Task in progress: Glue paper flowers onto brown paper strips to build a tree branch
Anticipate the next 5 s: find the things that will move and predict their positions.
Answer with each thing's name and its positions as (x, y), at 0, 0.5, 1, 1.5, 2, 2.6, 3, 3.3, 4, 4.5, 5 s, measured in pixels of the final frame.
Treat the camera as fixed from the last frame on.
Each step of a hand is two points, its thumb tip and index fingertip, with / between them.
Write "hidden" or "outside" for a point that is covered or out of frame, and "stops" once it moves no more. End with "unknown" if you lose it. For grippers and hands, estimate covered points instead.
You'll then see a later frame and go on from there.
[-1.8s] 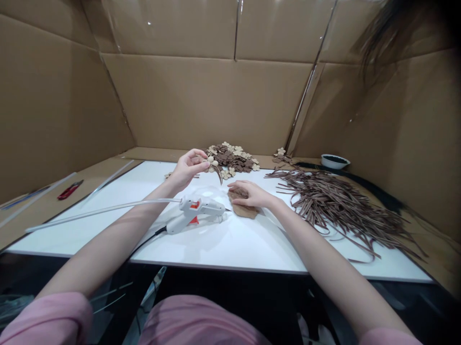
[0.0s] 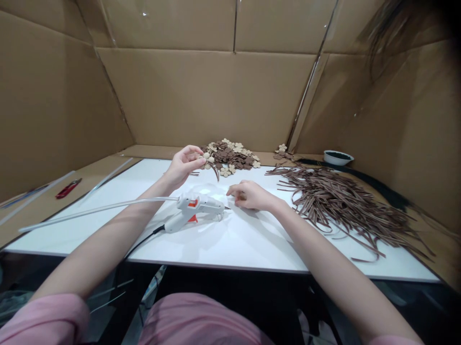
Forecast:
right hand: (240, 202)/(228, 198) (239, 194)/(231, 192) (225, 207)/(219, 203) (240, 190)/(239, 195) (251, 181)/(250, 181) (243, 183)/(246, 171) (245, 171)/(244, 169) (245, 179)/(247, 169) (247, 173)/(245, 171) (246, 182)/(245, 171) (245, 181)/(248, 163)

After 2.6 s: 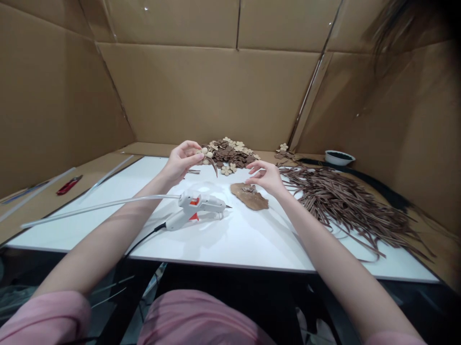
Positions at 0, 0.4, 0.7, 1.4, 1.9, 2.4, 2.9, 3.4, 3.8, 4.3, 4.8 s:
right hand: (244, 182)/(247, 170) (246, 170)/(245, 168) (246, 178)/(248, 168) (249, 172)/(246, 170) (247, 181)/(246, 170) (246, 180)/(249, 162) (249, 179)/(248, 168) (246, 175)/(248, 175) (237, 189)/(221, 183) (232, 198)/(212, 192) (238, 195)/(211, 195)

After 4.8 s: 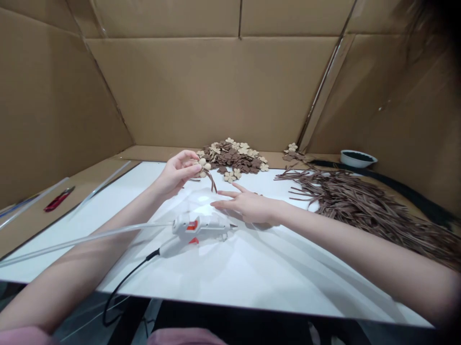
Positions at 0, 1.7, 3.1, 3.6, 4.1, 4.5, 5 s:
cream paper flower sprig with brown strips: (206, 168) hidden (181, 171) stops
right hand: (244, 209)/(213, 209) (228, 205)/(216, 197) (259, 145)/(261, 144) unknown

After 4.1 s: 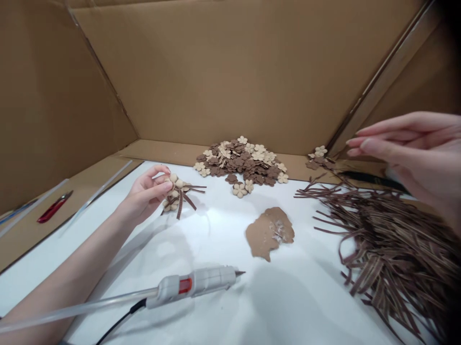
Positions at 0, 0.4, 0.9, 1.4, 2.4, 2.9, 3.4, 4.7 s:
cream paper flower sprig with brown strips: (178, 186) (179, 187) (180, 188) (181, 189) (186, 192) (190, 194) (183, 190) (182, 190)
torn brown cardboard scrap: (269, 232) (269, 232) (269, 232) (269, 233) (264, 240) (268, 244) stops
left hand: (172, 185)/(169, 174) (174, 185)/(170, 175) (174, 186)/(170, 176) (174, 187)/(170, 176) (184, 194)/(176, 183) (187, 197)/(180, 185) (179, 190)/(172, 179) (177, 189)/(170, 179)
right hand: (367, 147)/(362, 130) (295, 197)/(297, 194) (280, 221)/(281, 218) (276, 215)/(271, 215) (258, 244)/(249, 222) (230, 225)/(229, 204) (229, 214)/(232, 219) (259, 239)/(227, 222)

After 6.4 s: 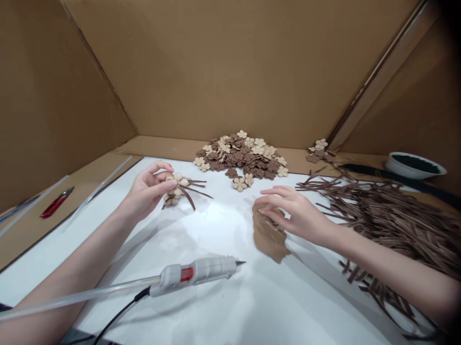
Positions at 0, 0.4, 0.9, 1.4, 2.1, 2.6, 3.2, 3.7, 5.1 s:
right hand: (267, 210)/(257, 206) (269, 216)/(260, 211) (294, 273)/(257, 253) (294, 332)/(249, 284) outside/(223, 320) (294, 295)/(276, 278) (273, 219)/(275, 205) (278, 213)/(282, 208) (242, 333)/(237, 294)

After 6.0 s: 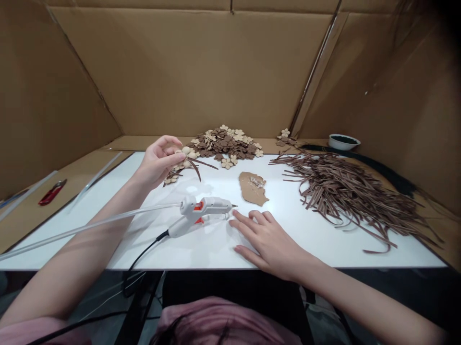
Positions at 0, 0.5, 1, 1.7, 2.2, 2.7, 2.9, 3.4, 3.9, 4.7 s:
cream paper flower sprig with brown strips: (190, 156) (195, 158) (190, 155) (194, 159) (197, 163) (222, 163) (228, 162) (225, 169) (227, 169) (231, 170)
left hand: (187, 157)/(179, 147) (192, 159)/(185, 147) (187, 156)/(180, 145) (191, 159)/(185, 149) (198, 162)/(191, 152) (219, 161)/(214, 152) (227, 160)/(222, 151) (226, 169)/(220, 160) (227, 169)/(220, 159) (228, 173)/(226, 169)
right hand: (237, 248)/(230, 225) (239, 259)/(232, 233) (233, 289)/(224, 256) (271, 236)/(265, 220) (266, 182)/(272, 180) (249, 163)/(256, 156) (251, 154)/(252, 149) (248, 162)/(252, 149) (223, 176)/(229, 180) (228, 180)/(233, 183)

